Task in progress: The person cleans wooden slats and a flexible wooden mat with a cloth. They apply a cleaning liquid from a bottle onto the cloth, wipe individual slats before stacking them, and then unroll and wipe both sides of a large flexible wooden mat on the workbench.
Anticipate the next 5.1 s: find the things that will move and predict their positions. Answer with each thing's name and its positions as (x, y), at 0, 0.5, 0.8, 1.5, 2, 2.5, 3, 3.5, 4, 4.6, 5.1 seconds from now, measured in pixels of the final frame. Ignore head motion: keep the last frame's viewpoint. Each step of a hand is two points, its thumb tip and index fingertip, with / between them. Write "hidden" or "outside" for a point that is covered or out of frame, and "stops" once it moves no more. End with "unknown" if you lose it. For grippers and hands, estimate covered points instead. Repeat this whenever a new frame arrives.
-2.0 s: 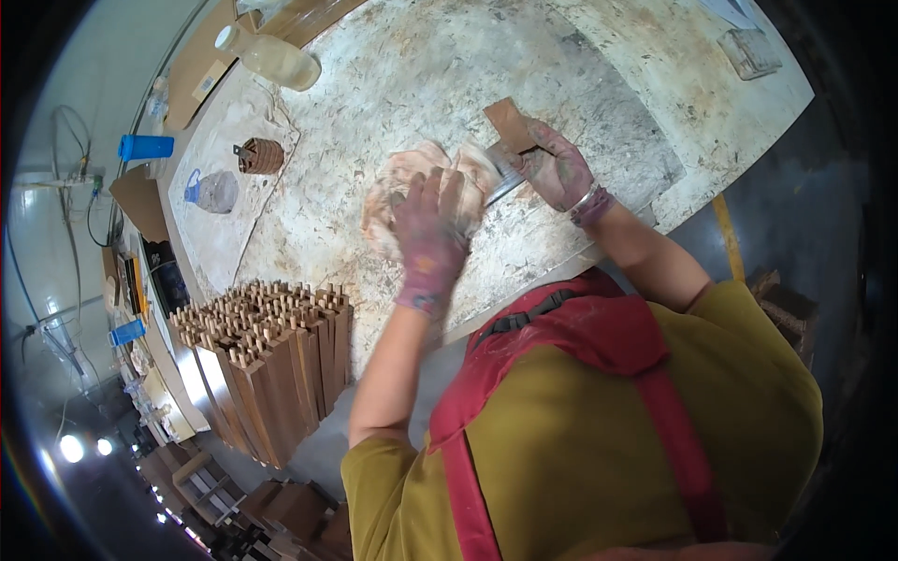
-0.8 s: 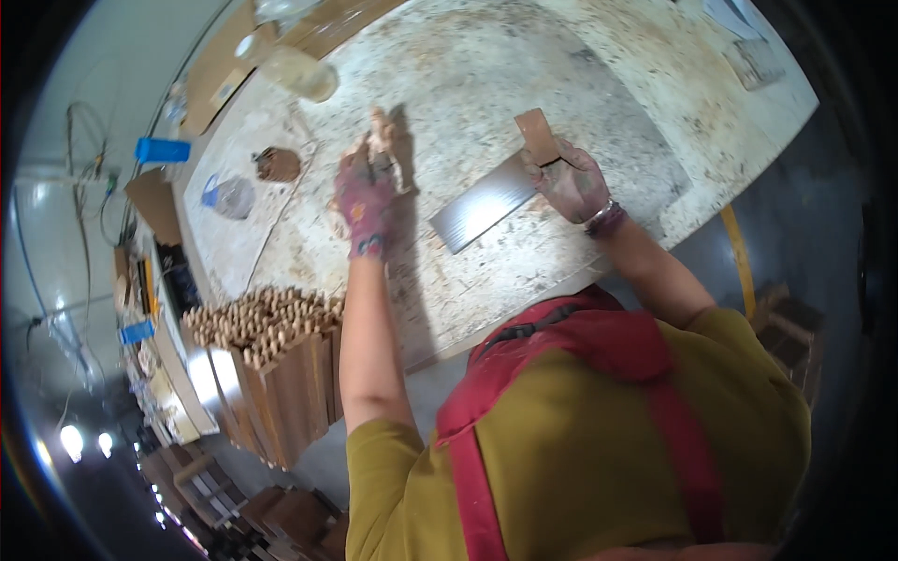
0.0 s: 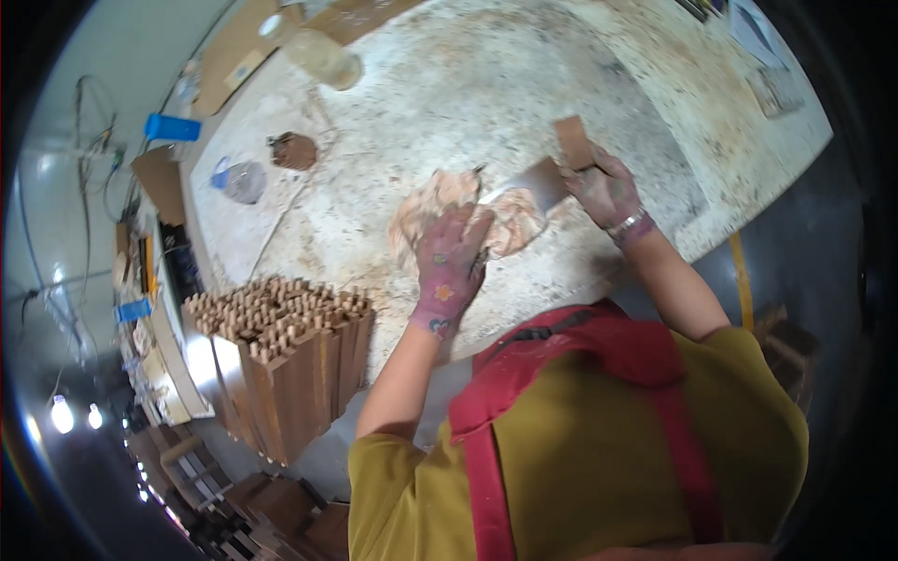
stained peach cloth: (456, 208) (362, 213) (360, 215) (369, 215) (380, 219) (380, 219) (380, 219) (380, 219) (380, 219) (380, 219) (356, 237)
small brown sanding block: (574, 143) (395, 133) (322, 123) (314, 134) stops
glossy wooden slat with dowels: (536, 188) (511, 214) (511, 214) (511, 214) (503, 183) (473, 269) (431, 324) (305, 388) (257, 358) (265, 365) (269, 363)
left hand: (481, 241)/(483, 211) (439, 213)/(408, 186) (435, 216)/(410, 188) (431, 211)/(414, 189) (399, 253)/(375, 230) (362, 322)/(329, 293) (348, 378)/(340, 356) (285, 464)/(244, 441) (289, 439)/(241, 434) (290, 439)/(245, 434) (305, 462)/(290, 435)
right hand: (585, 155)/(569, 141) (416, 144)/(408, 133) (328, 122)/(335, 117) (478, 209)/(457, 169) (505, 172)/(484, 185) (471, 233)/(459, 275) (471, 318)/(446, 313) (298, 404)/(269, 335) (214, 341)/(208, 314) (288, 367)/(220, 351) (374, 251)/(351, 203)

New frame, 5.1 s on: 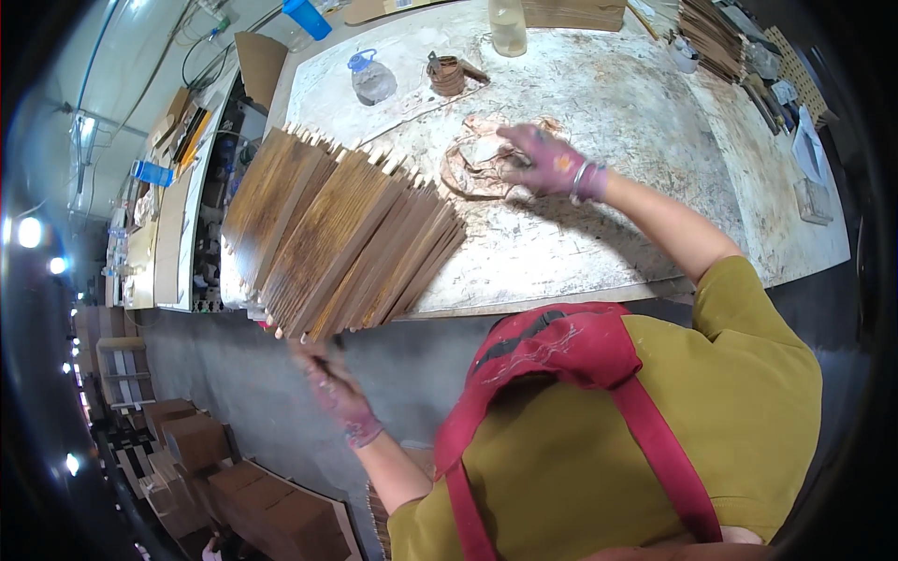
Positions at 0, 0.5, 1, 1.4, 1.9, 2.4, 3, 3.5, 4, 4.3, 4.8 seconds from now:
stained peach cloth: (488, 158) (514, 104) stops
glossy wooden slat with dowels: (323, 236) (323, 236) (323, 236) (422, 207) (429, 212) (427, 254) hidden hidden hidden hidden hidden
batch of wooden slats: (376, 252) (371, 258) (377, 252) (439, 220) (444, 219) (449, 255) (561, 243) (568, 239) (599, 231) stops
left hand: (308, 362)/(297, 331) (363, 329)/(353, 313) (380, 325)/(375, 305) (490, 324)/(475, 302) (405, 254)/(415, 240) (446, 229)/(457, 221) (489, 247)/(440, 217) (453, 251)/(444, 245) (506, 251)/(483, 231) (456, 202)/(457, 191) (505, 199)/(509, 177)
right hand: (504, 174)/(499, 129) (475, 157)/(474, 148) (452, 199)/(453, 216) (459, 169)/(462, 191) (419, 222)/(384, 163) (419, 238)/(401, 193) (618, 226)/(601, 194) (624, 240)/(633, 192) (657, 209)/(655, 180) (685, 220)/(667, 194) (668, 240)/(667, 214)

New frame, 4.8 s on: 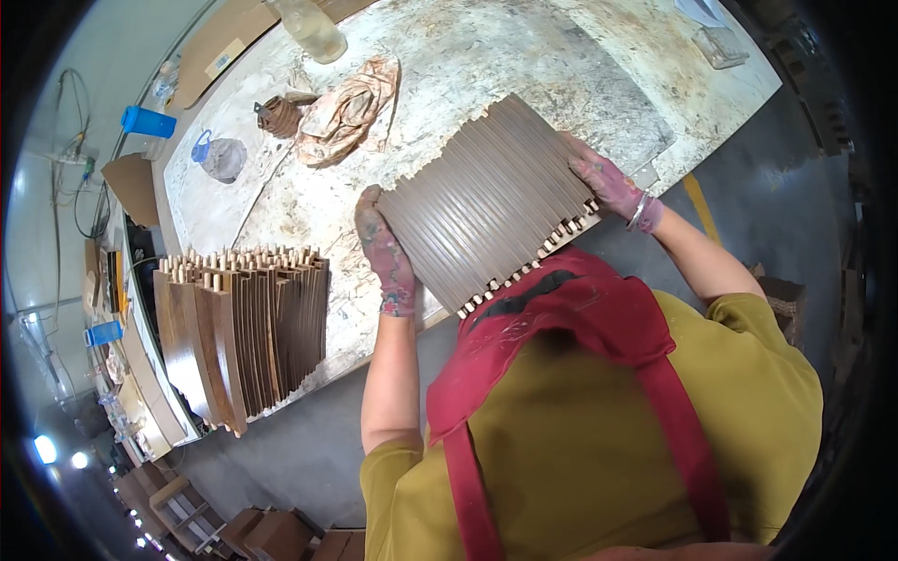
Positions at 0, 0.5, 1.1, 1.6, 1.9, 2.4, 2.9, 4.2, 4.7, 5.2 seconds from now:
stained peach cloth: (347, 112) (347, 112) (347, 112) (347, 112) (347, 112) (357, 99) (332, 44) (478, 32) outside outside
batch of wooden slats: (484, 205) (486, 212) (486, 202) (502, 172) (510, 165) stops
bottle of yellowish liquid with white cap: (312, 29) (312, 29) (312, 29) (312, 29) (312, 29) (312, 29) (312, 29) (312, 29) (312, 29) (333, 18)
left hand: (375, 223)/(375, 189) (374, 172)/(398, 172) (356, 218)/(346, 188) (421, 191)/(387, 171) (418, 176)/(385, 162) (330, 127)/(324, 117) (300, 68)/(296, 67) (434, 23)/(441, 7) (323, 70)/(298, 70) (358, 34)/(308, 24)
right hand: (572, 165)/(561, 134) (489, 109)/(471, 107) (545, 88)/(509, 91) (562, 109)/(545, 81) (557, 110)/(551, 73) (577, 69)/(564, 58) (553, 64)/(539, 47) outside outside outside

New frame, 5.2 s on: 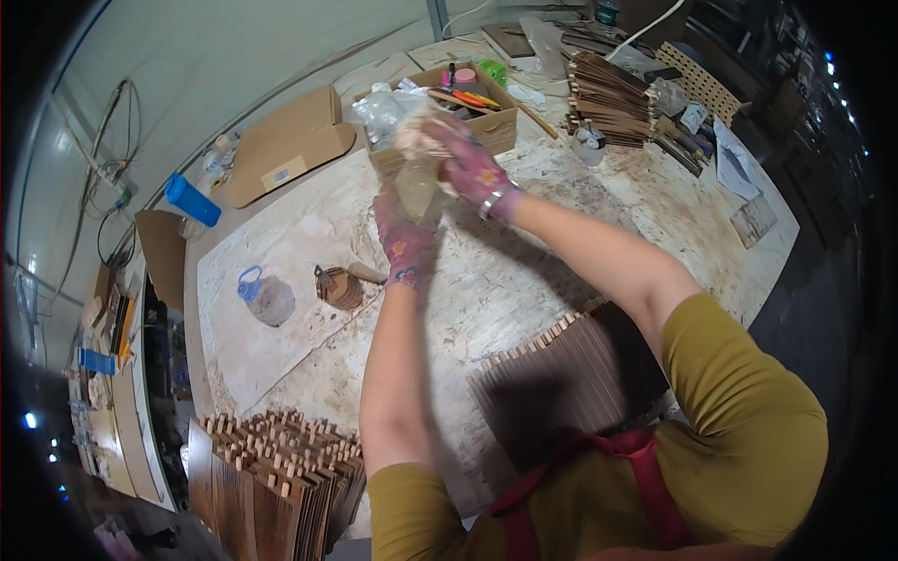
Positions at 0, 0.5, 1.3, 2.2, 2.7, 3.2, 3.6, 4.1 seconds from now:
stained peach cloth: (421, 133) (523, 202) (506, 190) (497, 389) (484, 340) (487, 331) (494, 367) (496, 315)
bottle of yellowish liquid with white cap: (417, 185) (479, 198) (405, 181) (423, 209) stops
left hand: (439, 211)/(389, 181) (447, 206)/(458, 173) (425, 197)/(375, 168) (583, 436)/(574, 399) (586, 436)/(579, 396) (582, 435)/(563, 398) (561, 440)/(551, 407) (564, 434)/(553, 403)
right hand: (446, 157)/(427, 128) (529, 200)/(526, 181) (535, 175)/(501, 176) (515, 366)/(491, 369) (502, 339)/(491, 335) (507, 326)/(497, 314) (512, 369)/(503, 362) (507, 325)/(504, 310)

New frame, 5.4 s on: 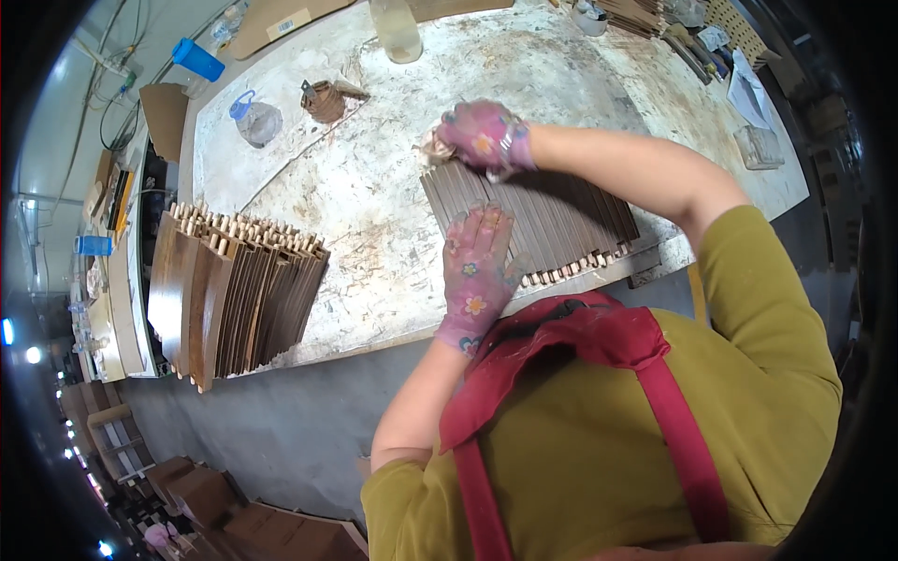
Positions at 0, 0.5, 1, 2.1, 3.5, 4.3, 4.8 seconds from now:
stained peach cloth: (441, 146) (462, 128) (452, 168) (444, 131) (532, 170) (622, 169) (605, 120)
batch of wooden slats: (530, 217) (530, 217) (530, 217) (530, 217) (513, 227) (525, 213) (528, 222)
left hand: (520, 256)/(505, 217) (524, 255)/(510, 215) (518, 262)/(508, 223) (527, 265)/(511, 225) (463, 170)/(452, 159) (448, 260)/(414, 226) (401, 113)/(381, 90)
right hand: (466, 156)/(456, 146) (477, 128)/(473, 122) (481, 183)/(470, 174) (461, 132)/(460, 121) (530, 158)/(533, 136) (642, 158)/(621, 145) (638, 102)/(600, 90)

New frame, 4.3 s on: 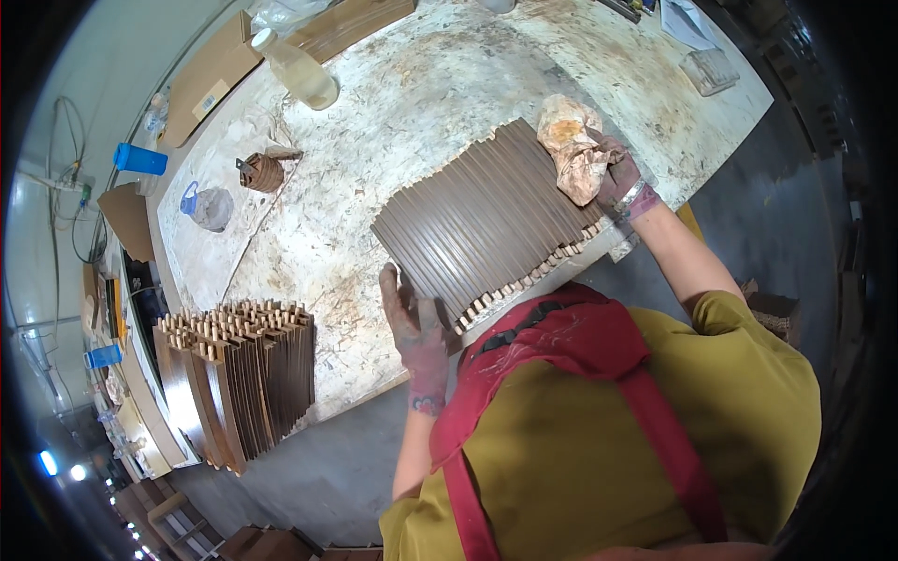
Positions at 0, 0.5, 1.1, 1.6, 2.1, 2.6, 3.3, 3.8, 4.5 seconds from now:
stained peach cloth: (572, 146) (536, 105) (438, 103) (249, 0) (417, 45) (437, 75) (417, 68) (435, 68) (421, 198)
bottle of yellowish liquid with white cap: (299, 72) (299, 72) (299, 72) (297, 70) (373, 49) (360, 55) (355, 70) (306, 61) (320, 81)
left hand: (417, 297)/(378, 271) (331, 165)/(306, 147) (391, 87)/(385, 79) (308, 82)/(277, 79) (366, 79)/(352, 37) (319, 68)/(361, 27) (338, 95)/(337, 50) (343, 82)/(303, 71) (515, 284)/(516, 242)
right hand: (591, 128)/(565, 120) (566, 75)/(522, 75) (464, 72)/(426, 83) (289, 12)/outside (420, 44)/(423, 17) (448, 66)/(433, 47) (429, 51)/(408, 48) (461, 44)/(443, 37) (432, 212)/(410, 211)

